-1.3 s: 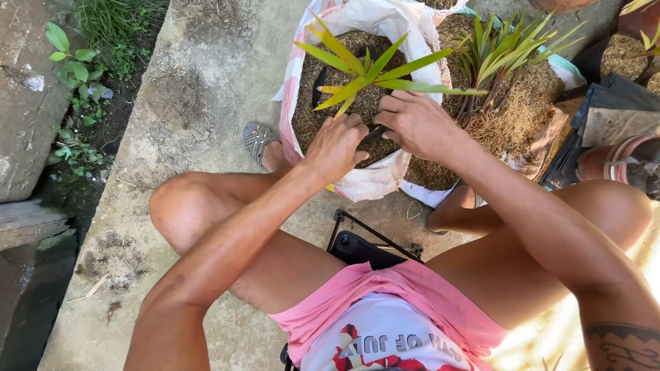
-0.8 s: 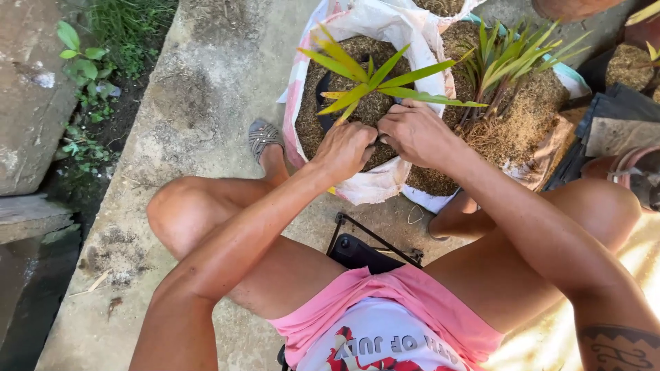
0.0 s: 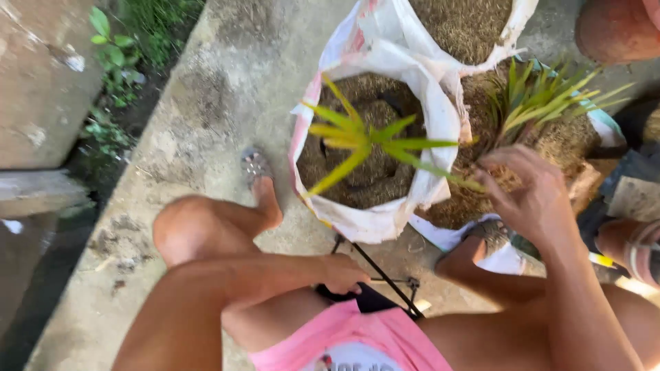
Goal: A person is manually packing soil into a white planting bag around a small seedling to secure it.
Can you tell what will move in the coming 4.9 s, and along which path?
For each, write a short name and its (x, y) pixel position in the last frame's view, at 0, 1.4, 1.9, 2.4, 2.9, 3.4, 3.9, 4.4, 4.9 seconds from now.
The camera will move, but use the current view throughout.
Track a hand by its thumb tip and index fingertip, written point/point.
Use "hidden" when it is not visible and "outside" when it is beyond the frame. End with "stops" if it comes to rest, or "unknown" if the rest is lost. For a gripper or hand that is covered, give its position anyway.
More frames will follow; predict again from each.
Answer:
seedling in black planting bag: (366, 139) (381, 108) (380, 108) (385, 104) (377, 108) (373, 111) stops
black folding stool: (369, 289) (368, 266) stops
left hand: (358, 292)/(361, 286) (341, 105)/(333, 108) (349, 76)/(343, 88) (341, 115)/(334, 112) (338, 115)/(332, 114) (369, 159)/(372, 158) (374, 163)/(375, 159) (380, 156)/(391, 145) (394, 146)/(407, 110)
right hand: (476, 174)/(480, 163) (415, 126)/(407, 125) (408, 140)/(406, 134) (411, 142)/(408, 141) (393, 155)/(388, 147) (390, 158)/(390, 161) (404, 149)/(399, 148) (420, 132)/(410, 132) (409, 124)/(414, 119)

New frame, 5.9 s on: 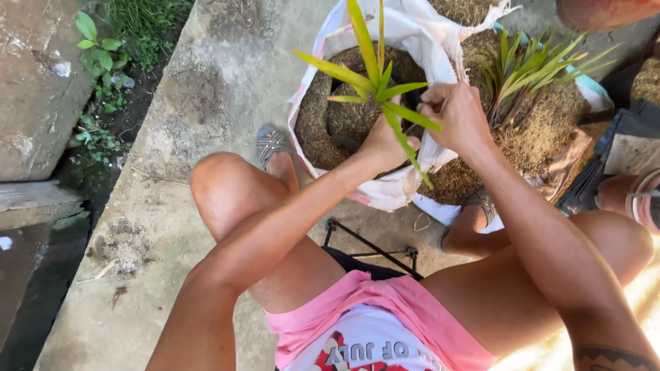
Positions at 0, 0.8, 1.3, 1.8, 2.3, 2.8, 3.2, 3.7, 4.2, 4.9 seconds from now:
left hand: (395, 149)/(399, 99) (344, 85)/(356, 59) (368, 69)/(364, 89) (368, 66)/(370, 83) (326, 77)/(338, 85) (332, 79)/(334, 75) (319, 82)/(327, 81) (321, 98)/(326, 93) (324, 94)/(328, 84) (320, 107)/(326, 100)
right hand: (426, 112)/(419, 111) (398, 130)/(398, 127) (400, 134)/(385, 112) (401, 134)/(386, 112) (402, 105)/(407, 114) (377, 104)/(387, 109) (385, 99)/(386, 91) (369, 181)/(351, 133) (332, 131)/(321, 115) (341, 144)/(322, 133)

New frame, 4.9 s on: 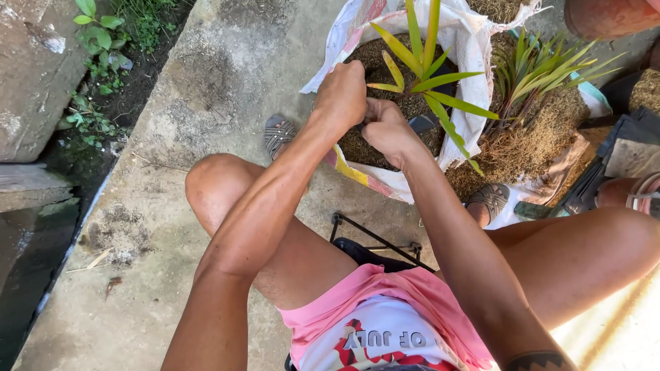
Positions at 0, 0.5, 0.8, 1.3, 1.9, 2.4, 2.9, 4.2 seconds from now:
left hand: (349, 97)/(356, 91) (359, 120)/(350, 116) (360, 123)/(347, 123) (362, 130)/(355, 144) (358, 109)/(347, 111) (363, 125)/(354, 142) (386, 140)/(394, 156) (359, 90)/(405, 86)
right hand: (369, 136)/(352, 124) (379, 140)/(349, 114) (383, 139)/(353, 119) (383, 137)/(356, 130) (375, 128)/(347, 106) (389, 134)/(367, 132) (400, 137)/(381, 146) (399, 68)/(399, 76)

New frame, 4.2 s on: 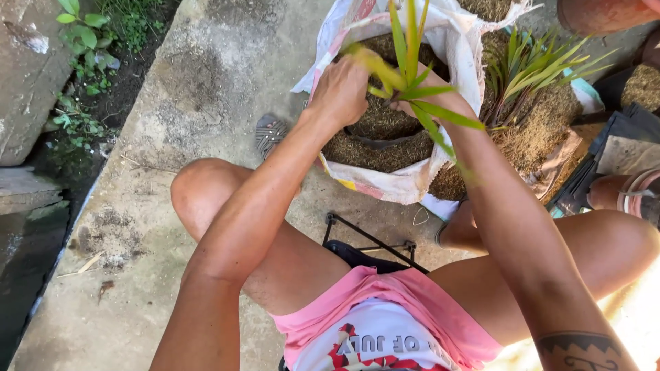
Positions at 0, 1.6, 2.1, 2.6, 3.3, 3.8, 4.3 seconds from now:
handful of soil: hidden hidden hidden outside (437, 72) (425, 73) hidden
left hand: (348, 93)/(394, 87) (353, 95)/(365, 56) (357, 97)/(369, 64) (351, 94)/(379, 71) (352, 95)/(387, 64) (351, 96)/(393, 64) (346, 94)/(378, 75)
right hand: (388, 69)/(388, 77) outside unknown

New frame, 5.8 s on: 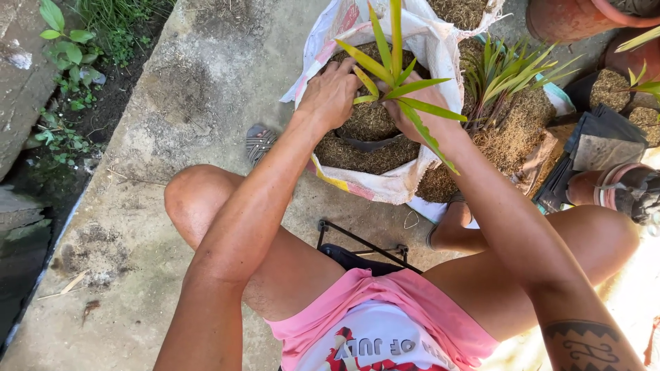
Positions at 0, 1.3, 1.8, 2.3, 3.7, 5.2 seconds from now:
left hand: (339, 98)/(353, 93) (338, 122)/(329, 119) (335, 124)/(330, 127) (336, 106)/(325, 106) (336, 78)/(334, 89) (378, 67)/(381, 83)
right hand: (386, 99)/(381, 92) (366, 136)/(342, 114) (357, 129)/(337, 118) (353, 114)/(341, 99) (345, 103)/(355, 80) (398, 122)/(397, 111)

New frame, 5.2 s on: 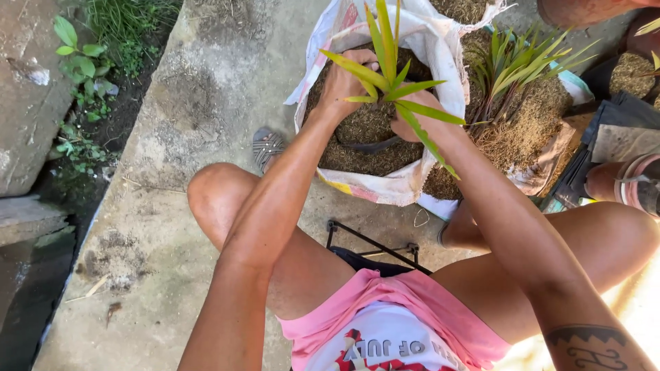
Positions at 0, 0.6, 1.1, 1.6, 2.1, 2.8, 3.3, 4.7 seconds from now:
left hand: (373, 66)/(377, 83) (376, 67)/(380, 76) (330, 120)/(334, 91) (425, 99)/(412, 82) (416, 98)/(421, 92) (403, 111)/(410, 114) (399, 120)/(405, 129) (359, 153)/(361, 152)
right hand: (397, 120)/(396, 109) (397, 105)/(395, 112) (415, 96)/(424, 113) (426, 100)/(421, 99) (428, 102)/(425, 106) (426, 115)/(425, 119) (418, 123)/(422, 125) (396, 150)/(371, 142)

